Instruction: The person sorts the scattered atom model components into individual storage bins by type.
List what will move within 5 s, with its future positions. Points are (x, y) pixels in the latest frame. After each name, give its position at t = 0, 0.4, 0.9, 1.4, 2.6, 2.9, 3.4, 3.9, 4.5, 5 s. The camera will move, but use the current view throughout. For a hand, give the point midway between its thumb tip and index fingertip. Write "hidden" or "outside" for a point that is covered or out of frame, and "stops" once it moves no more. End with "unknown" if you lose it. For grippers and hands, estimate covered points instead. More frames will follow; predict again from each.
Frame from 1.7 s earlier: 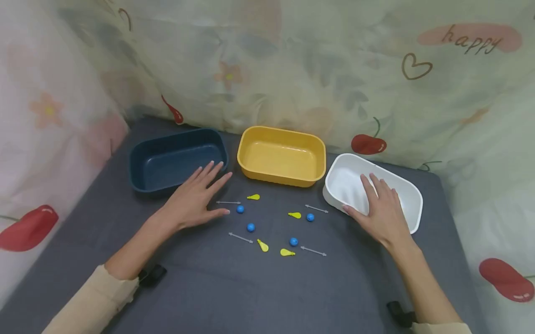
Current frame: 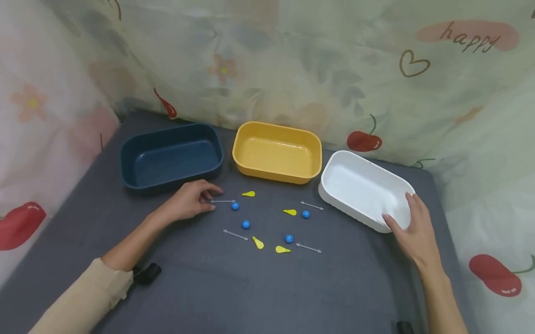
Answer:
thin gray connector rod: (223, 201) (224, 202) (224, 201) (225, 197) (250, 180) (262, 176) (287, 173) (299, 169) (316, 172) (328, 172)
left hand: (220, 200) (219, 201) (220, 199) (220, 194) (241, 179) (252, 174) (276, 169) (287, 167) (304, 170) (315, 170)
right hand: (390, 203) (396, 206) (400, 208) stops

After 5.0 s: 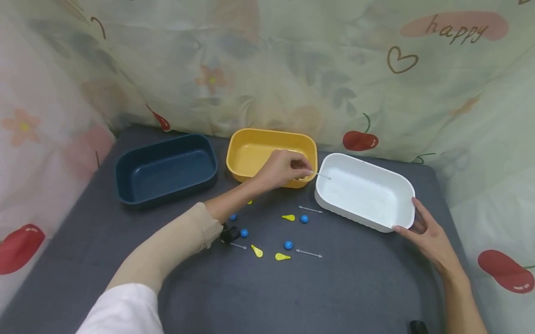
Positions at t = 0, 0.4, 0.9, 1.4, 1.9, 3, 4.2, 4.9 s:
thin gray connector rod: (322, 175) (335, 176) (349, 175) (361, 178) (368, 181) (367, 189) (362, 189) (358, 181)
left hand: (310, 173) (324, 174) (337, 173) (349, 175) (355, 177) (355, 184) (353, 183) (360, 179)

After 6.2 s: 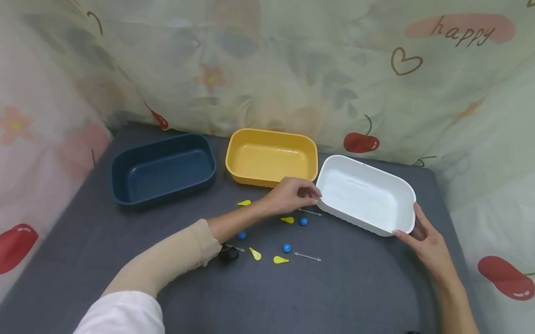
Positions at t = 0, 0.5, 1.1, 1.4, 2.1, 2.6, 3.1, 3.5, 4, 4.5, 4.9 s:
thin gray connector rod: (310, 212) (310, 212) (311, 212) (310, 211) (312, 211) (320, 213) (337, 206) (349, 200) (360, 192) (368, 195) (371, 194)
left hand: (317, 199) (304, 204) (302, 208) (302, 210) (303, 206) (308, 209) (322, 203) (334, 197) (346, 191) (354, 191) (357, 190)

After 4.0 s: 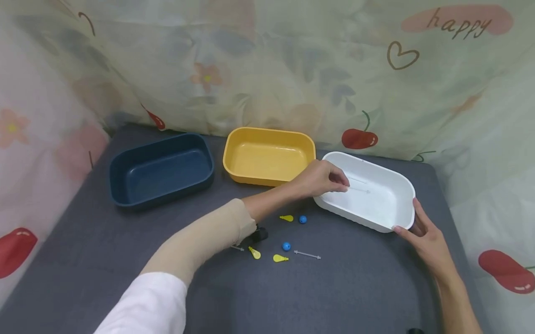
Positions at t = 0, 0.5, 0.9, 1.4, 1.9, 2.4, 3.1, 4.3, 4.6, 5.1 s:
thin gray connector rod: (359, 189) (367, 192) (369, 190) (368, 191) (361, 194) (360, 193) hidden (356, 184) stops
left hand: (344, 188) (353, 188) (356, 187) (355, 186) (349, 186) (348, 186) (355, 181) (329, 183) (318, 186) (295, 194)

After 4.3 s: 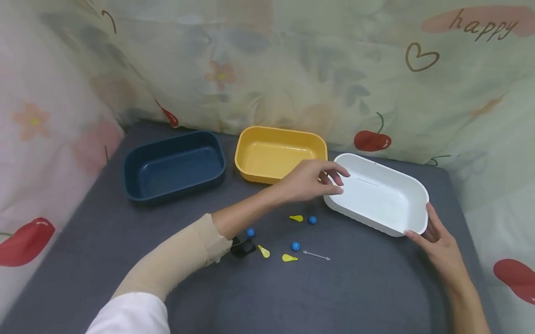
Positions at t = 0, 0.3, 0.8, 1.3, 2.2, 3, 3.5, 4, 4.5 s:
left hand: (342, 184) (330, 187) (308, 195) (282, 214) (240, 227) (236, 237) (236, 237) (234, 232) (240, 229)

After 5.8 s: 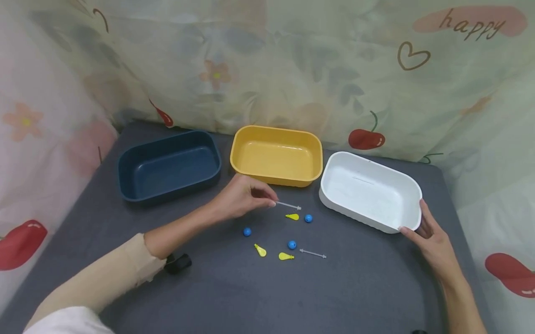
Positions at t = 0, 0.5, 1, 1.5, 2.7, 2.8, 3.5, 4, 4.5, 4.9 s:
thin gray connector rod: (288, 205) (311, 199) (332, 191) (348, 185) (374, 184) (376, 183) (372, 186) (367, 189) stops
left hand: (276, 203) (298, 196) (318, 188) (333, 182) (359, 181) (360, 181) (359, 181) (354, 183) (355, 183) (364, 179)

